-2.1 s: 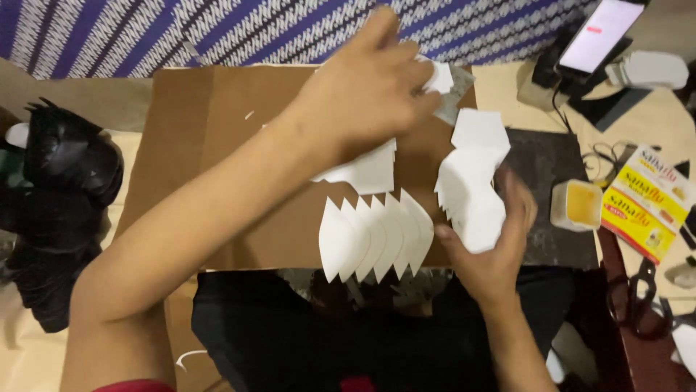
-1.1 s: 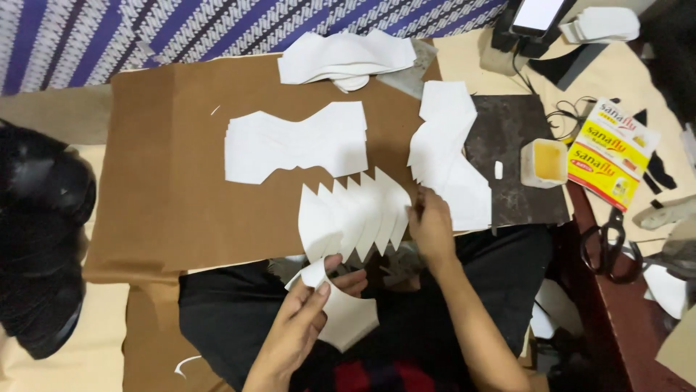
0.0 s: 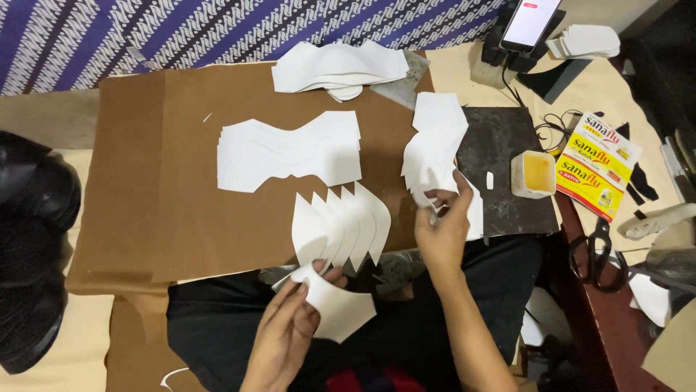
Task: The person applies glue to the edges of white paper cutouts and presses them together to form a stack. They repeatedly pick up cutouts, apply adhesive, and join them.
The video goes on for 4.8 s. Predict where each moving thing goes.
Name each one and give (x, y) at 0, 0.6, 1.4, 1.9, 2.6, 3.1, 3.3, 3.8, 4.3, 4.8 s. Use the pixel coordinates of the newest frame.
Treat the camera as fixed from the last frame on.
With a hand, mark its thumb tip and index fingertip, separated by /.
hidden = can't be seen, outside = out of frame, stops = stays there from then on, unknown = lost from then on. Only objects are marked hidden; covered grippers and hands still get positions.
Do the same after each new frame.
white wing-shaped paper cutout: (324, 296) (345, 281) (353, 278) (357, 285) (362, 284) (362, 285) (362, 286) (369, 286) (370, 289) (371, 292)
white leaf-shaped paper cutout: (435, 185) (385, 265) (409, 282) (409, 293) (406, 287) (406, 291) (405, 291) (401, 306) (401, 310) (396, 314)
left hand: (307, 286)/(324, 262) (335, 279)/(356, 246) (347, 290)/(363, 279) (355, 310)/(374, 291) (361, 299)/(377, 283) (361, 298)/(378, 282) (362, 303)/(377, 282) (371, 317)/(370, 299) (374, 323)/(364, 299) (372, 317)/(347, 321)
right hand: (429, 211)/(453, 173) (396, 260)/(402, 224) (406, 294)/(405, 245) (399, 309)/(413, 277) (394, 293)/(405, 269) (392, 294)/(407, 275) (391, 296)/(408, 281) (399, 312)/(398, 306) (394, 316)/(395, 317) (390, 321)/(397, 328)

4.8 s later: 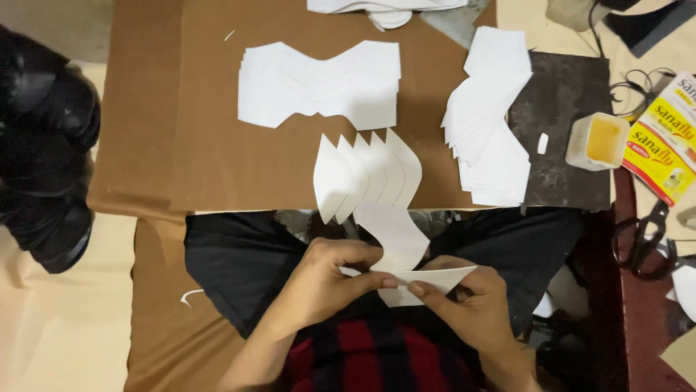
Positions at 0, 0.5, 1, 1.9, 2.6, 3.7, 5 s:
white wing-shaped paper cutout: (398, 253) (397, 247) (401, 248) (408, 254) (410, 249) (408, 249) (390, 216)
white leaf-shaped paper cutout: (424, 280) (416, 295) (419, 290) (411, 294) (404, 292) (399, 290) (413, 224)
left hand: (397, 279)/(370, 279) (397, 275)/(374, 272) (395, 285)/(387, 273) (405, 298)/(404, 272) (404, 284)/(404, 272) (402, 278)/(403, 253) (388, 227)/(387, 249)
right hand: (414, 285)/(420, 293) (408, 303)/(408, 281) (414, 290)/(417, 285) (415, 295)/(412, 295) (417, 289)/(419, 299) (408, 276)/(418, 249) (410, 219)/(414, 193)

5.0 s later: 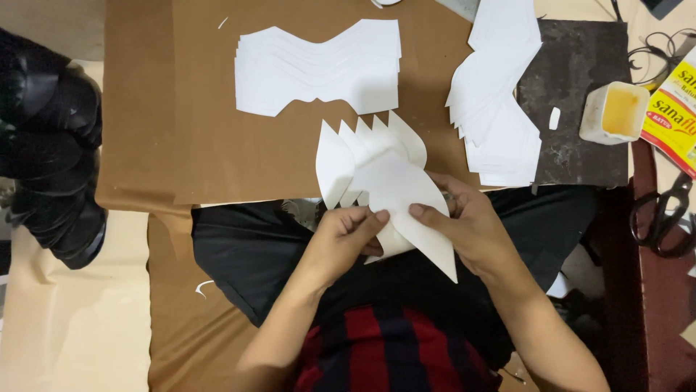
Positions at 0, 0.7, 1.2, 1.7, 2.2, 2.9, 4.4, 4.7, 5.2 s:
white wing-shaped paper cutout: (389, 201) (398, 225) (400, 234) (401, 238) (392, 227) (390, 217) (428, 208) (419, 207) (422, 203)
white leaf-shaped paper cutout: (413, 209) (415, 206) (412, 202) (411, 199) (400, 197) (394, 192) (412, 252) (406, 244) (417, 243)
left hand: (387, 214)/(388, 236) (391, 217)/(383, 229) (387, 210)/(381, 224) (389, 207)/(388, 219) (378, 190)/(381, 204) (402, 221)/(392, 206) (399, 249)/(387, 234) (387, 246)/(375, 238) (403, 246)/(385, 243)
right hand: (410, 204)/(414, 177) (410, 213)/(421, 175) (419, 229)/(435, 179) (421, 230)/(434, 180) (417, 238)/(424, 180) (401, 235)/(400, 221) (405, 243)/(416, 220) (432, 224)/(449, 210) (421, 209)/(438, 181)

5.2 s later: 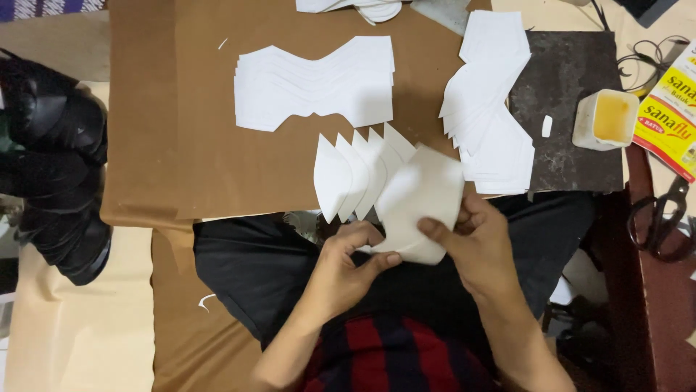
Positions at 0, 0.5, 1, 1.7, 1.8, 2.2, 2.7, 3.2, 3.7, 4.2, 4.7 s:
white wing-shaped paper cutout: (418, 212) (416, 222) (386, 240) (379, 237) (380, 224) (411, 212) (418, 206) (410, 230) (394, 196) (387, 181) (397, 119)
white leaf-shaped paper cutout: (413, 252) (412, 262) (388, 210) (384, 218) (384, 205) (403, 249) (398, 241) (406, 253) (396, 219) (387, 200) (391, 135)
left hand: (400, 255)/(382, 252) (411, 254)/(392, 246) (398, 235)/(386, 224) (371, 220)/(375, 219) (372, 226)/(373, 226) (383, 238)/(373, 237) (387, 231)/(374, 235) (371, 249)/(353, 251) (368, 234)/(393, 198) (330, 169)/(358, 161) (320, 114)/(337, 101)
right hand: (416, 218)/(433, 190) (407, 209)/(420, 195) (394, 233)/(401, 218) (391, 260)/(403, 253) (385, 282)/(390, 233) (402, 222)/(406, 208) (412, 209)/(419, 202) (446, 195)/(437, 190) (461, 180)/(431, 163) (445, 174)/(428, 159) (458, 112)/(437, 97)

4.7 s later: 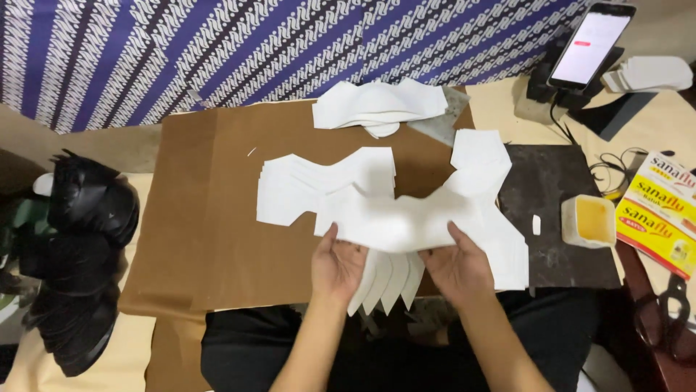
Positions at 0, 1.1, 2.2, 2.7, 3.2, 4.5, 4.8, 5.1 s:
white wing-shaped paper cutout: (400, 222) (380, 106) stops
white leaf-shaped paper cutout: (413, 277) (413, 277) (418, 272) (461, 282) (423, 309) (472, 349) outside outside
white wing-shaped paper cutout: (324, 189) (324, 189) (324, 189) (324, 189) (324, 189) (365, 198) (408, 287) (409, 297)
left hand: (334, 219)/(348, 206) (335, 219)/(333, 216) (390, 276)/(395, 267) (386, 261)/(398, 253) (428, 281)/(431, 273) (346, 197)/(349, 181) (379, 228)/(399, 222) (405, 315)/(419, 296)
right hand: (453, 220)/(434, 205) (411, 197)/(410, 193) (423, 252)/(438, 239) (465, 267)/(481, 244) (416, 304)/(428, 254) (446, 321)/(443, 323) outside (413, 391)/(396, 350)

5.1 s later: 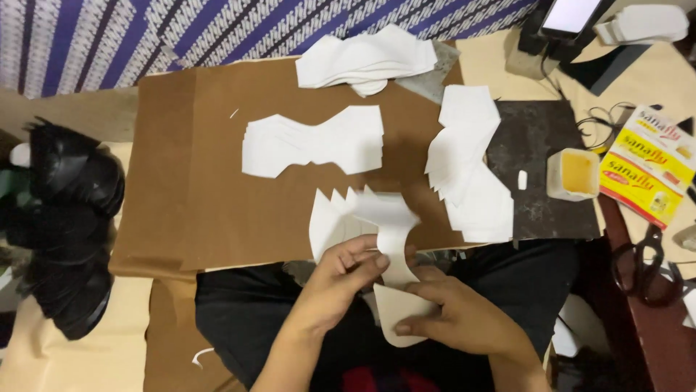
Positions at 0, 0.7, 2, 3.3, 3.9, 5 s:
white leaf-shaped paper cutout: (400, 316) (449, 274) (442, 286) (429, 312) (419, 314) (399, 314)
white wing-shaped paper cutout: (391, 242) (390, 264) (397, 265) (401, 281) (403, 276) (405, 272)
left hand: (387, 258)/(402, 242) (380, 273)/(397, 253) (394, 298)/(413, 275) (395, 320)/(388, 291) (399, 315)/(391, 304) (400, 321)/(393, 302)
right hand: (395, 329)/(380, 295) (436, 283)/(443, 257) (421, 293)/(434, 270) (412, 316)/(412, 313) (411, 321)/(405, 306) (414, 317)/(411, 314)

